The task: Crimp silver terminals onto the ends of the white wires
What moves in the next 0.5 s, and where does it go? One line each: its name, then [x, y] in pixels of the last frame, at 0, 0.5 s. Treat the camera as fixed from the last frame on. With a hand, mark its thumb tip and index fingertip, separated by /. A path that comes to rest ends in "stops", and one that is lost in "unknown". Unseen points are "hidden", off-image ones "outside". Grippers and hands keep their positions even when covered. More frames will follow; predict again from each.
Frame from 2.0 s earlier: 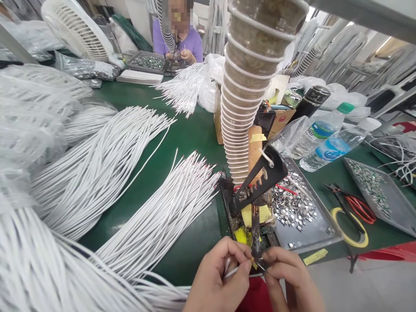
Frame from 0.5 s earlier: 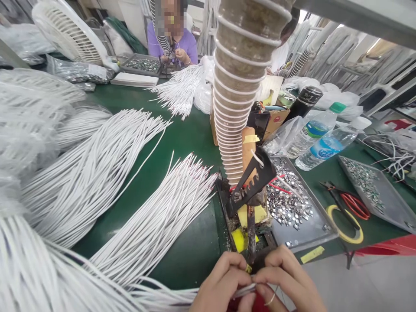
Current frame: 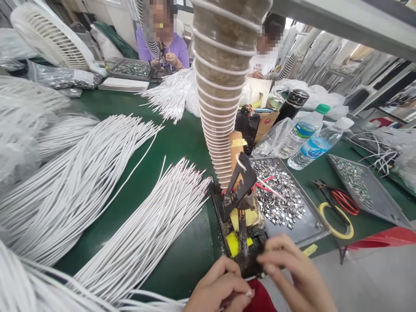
right hand: [266, 261]/[259, 259] [278, 219]/[273, 221]

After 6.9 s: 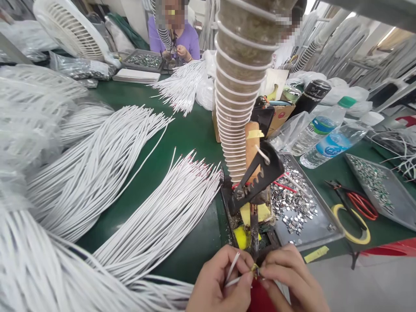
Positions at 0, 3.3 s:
bunch of white wires: [232, 273] [235, 285]
right hand: [263, 276]/[261, 277] [279, 258]/[272, 252]

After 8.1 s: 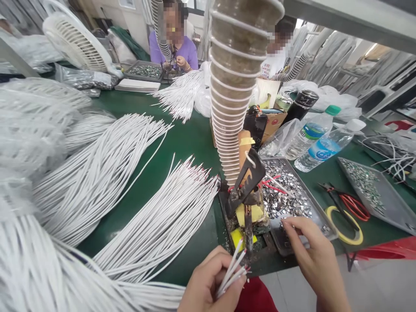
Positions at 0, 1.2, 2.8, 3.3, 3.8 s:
bunch of white wires: [230, 274] [227, 258] [249, 299] hidden hidden
silver terminal: [283, 222] [256, 265] hidden hidden hidden
left hand: [240, 273]/[241, 286] [243, 257]/[239, 266] unknown
right hand: [285, 225]/[281, 227] [264, 265]/[261, 271] [259, 294]/[251, 296] [288, 220]/[285, 219] [279, 242]/[274, 243]

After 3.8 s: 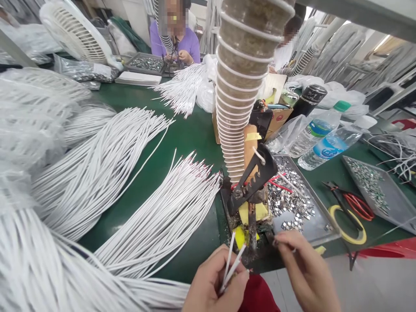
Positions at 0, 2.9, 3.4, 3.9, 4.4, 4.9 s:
bunch of white wires: hidden hidden hidden [230, 267] [232, 265] [231, 255]
silver terminal: hidden hidden hidden [268, 255] [256, 273] [258, 262]

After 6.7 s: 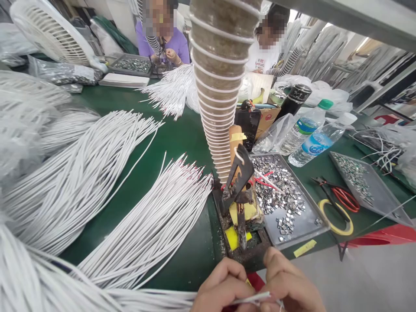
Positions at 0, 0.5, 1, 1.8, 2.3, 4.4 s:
bunch of white wires: [250, 299] [237, 285] [225, 273] [219, 264] [218, 271] hidden
silver terminal: hidden hidden [261, 252] [251, 258] [249, 262] hidden
right hand: [263, 308]/[260, 303] [280, 219]/[279, 218] [268, 251]/[266, 258] [262, 265]/[257, 269] [259, 263]/[253, 270] [284, 227]/[282, 228]

